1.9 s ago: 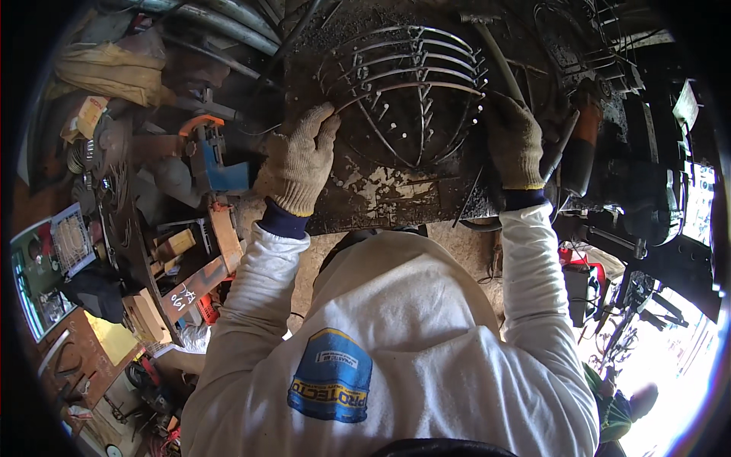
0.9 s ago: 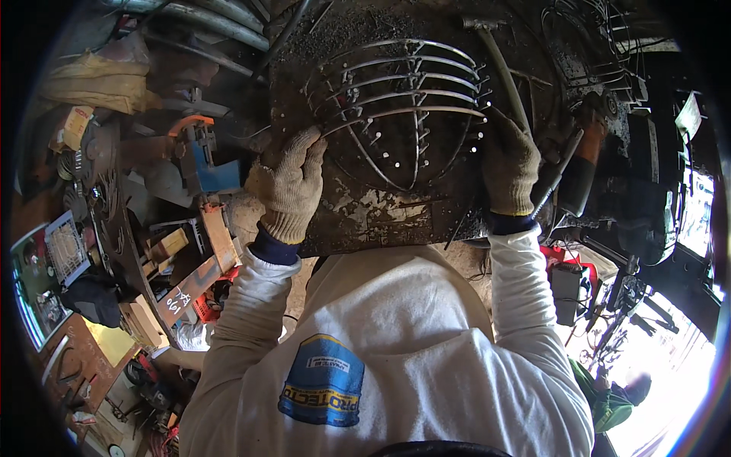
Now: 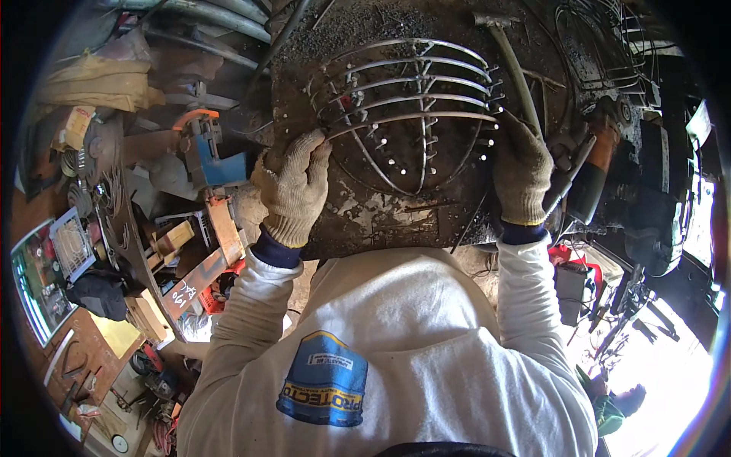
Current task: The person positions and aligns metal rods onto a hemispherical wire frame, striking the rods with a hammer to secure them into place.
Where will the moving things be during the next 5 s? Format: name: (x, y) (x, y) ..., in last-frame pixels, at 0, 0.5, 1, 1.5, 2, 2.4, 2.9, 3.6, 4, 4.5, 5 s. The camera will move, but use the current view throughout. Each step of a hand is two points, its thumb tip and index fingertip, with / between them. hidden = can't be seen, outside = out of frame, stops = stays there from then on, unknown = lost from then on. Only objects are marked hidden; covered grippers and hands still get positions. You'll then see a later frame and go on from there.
curved metal rod: (413, 115) (412, 111) (414, 115) (412, 116) (416, 125) (404, 198) (407, 203) stops
metal-handled hammer: (513, 63) (513, 63) (513, 63) (513, 63) (513, 63) (512, 63) (573, 58) (665, 156) (572, 63) (489, 55) (459, 96)
left hand: (324, 145)/(317, 135) (322, 143)/(314, 130) (320, 141)/(315, 130) (325, 144)/(317, 134) (319, 150)/(310, 141) (322, 222)/(321, 209) (344, 223)/(337, 209) (347, 220)/(346, 199) (346, 218)/(343, 199) stops
right hand: (498, 128)/(498, 111) (494, 126)/(496, 107) (495, 130)/(495, 113) (496, 128)/(498, 111) (512, 145)/(514, 125) (522, 98)/(531, 81) (550, 97)/(550, 91) (594, 200)/(584, 68) unknown

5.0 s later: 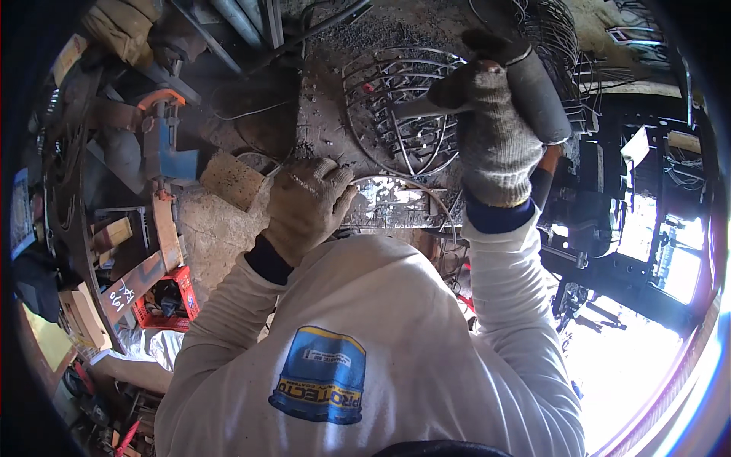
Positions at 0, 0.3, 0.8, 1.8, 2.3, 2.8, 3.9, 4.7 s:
curved metal rod: (411, 183) (410, 180) (411, 180) (406, 186) (421, 118) (429, 94) (420, 113) (419, 114)
metal-handled hammer: (485, 94) (482, 96) (484, 100) (499, 119) (489, 117) stops
left hand: (353, 189)/(350, 174) (352, 184)/(345, 172) (354, 186)/(346, 173) (326, 189)/(329, 166) (329, 141)/(319, 139) (355, 107)/(354, 96) (343, 120)/(343, 108) (338, 118)/(340, 106)
right hand: (475, 64)/(483, 34) (452, 72)/(449, 54) (469, 61)/(467, 48) (496, 91)/(505, 85) (485, 146)/(483, 125) (486, 127)/(488, 115) (477, 132)/(478, 124) (476, 135)/(476, 128)

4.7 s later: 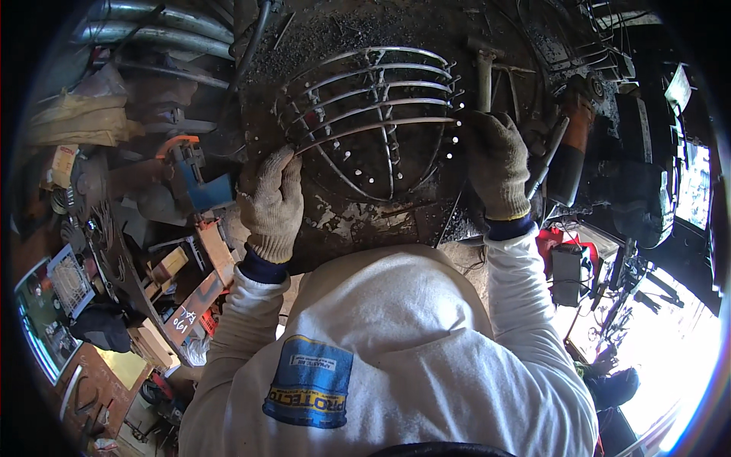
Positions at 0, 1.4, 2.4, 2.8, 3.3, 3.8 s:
curved metal rod: (378, 125) (376, 115) (373, 86) (367, 94) (370, 100) (372, 103)
left hand: (292, 159)/(286, 150) (284, 165)/(290, 146) (283, 155)/(274, 141) (286, 153)/(279, 139) (293, 155)/(286, 141) (288, 161)/(288, 144)
right hand: (464, 126)/(464, 116) (474, 118)/(471, 106) (537, 112)/(529, 88) (460, 116)/(460, 99) (463, 114)/(465, 101) (465, 115)/(468, 101)

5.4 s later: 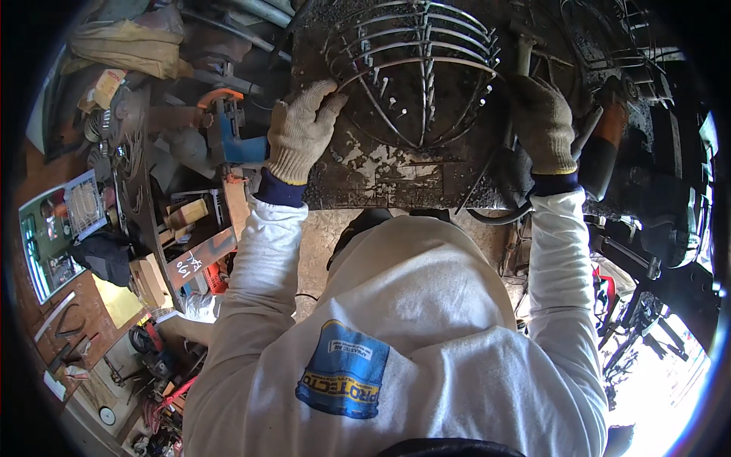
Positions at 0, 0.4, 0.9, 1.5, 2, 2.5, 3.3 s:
curved metal rod: (415, 59) (418, 60) (416, 63) (420, 64) (422, 66) (431, 65) (434, 61)
welding electrode holder with cable: (584, 136) (584, 136) (584, 136) (571, 145) (615, 162) (591, 163) (554, 213)
left hand: (342, 101)/(336, 89) (338, 99)/(332, 88) (333, 98)/(329, 85) (318, 104)/(320, 89) (326, 103)/(324, 89) (336, 97)/(336, 84) (311, 124)/(294, 99)
right hand: (504, 86)/(510, 78) (502, 84)/(506, 77) (504, 91)/(506, 80) (548, 154)/(577, 151) (601, 183)/(610, 159) (571, 182)/(573, 164) (535, 225)/(526, 219)

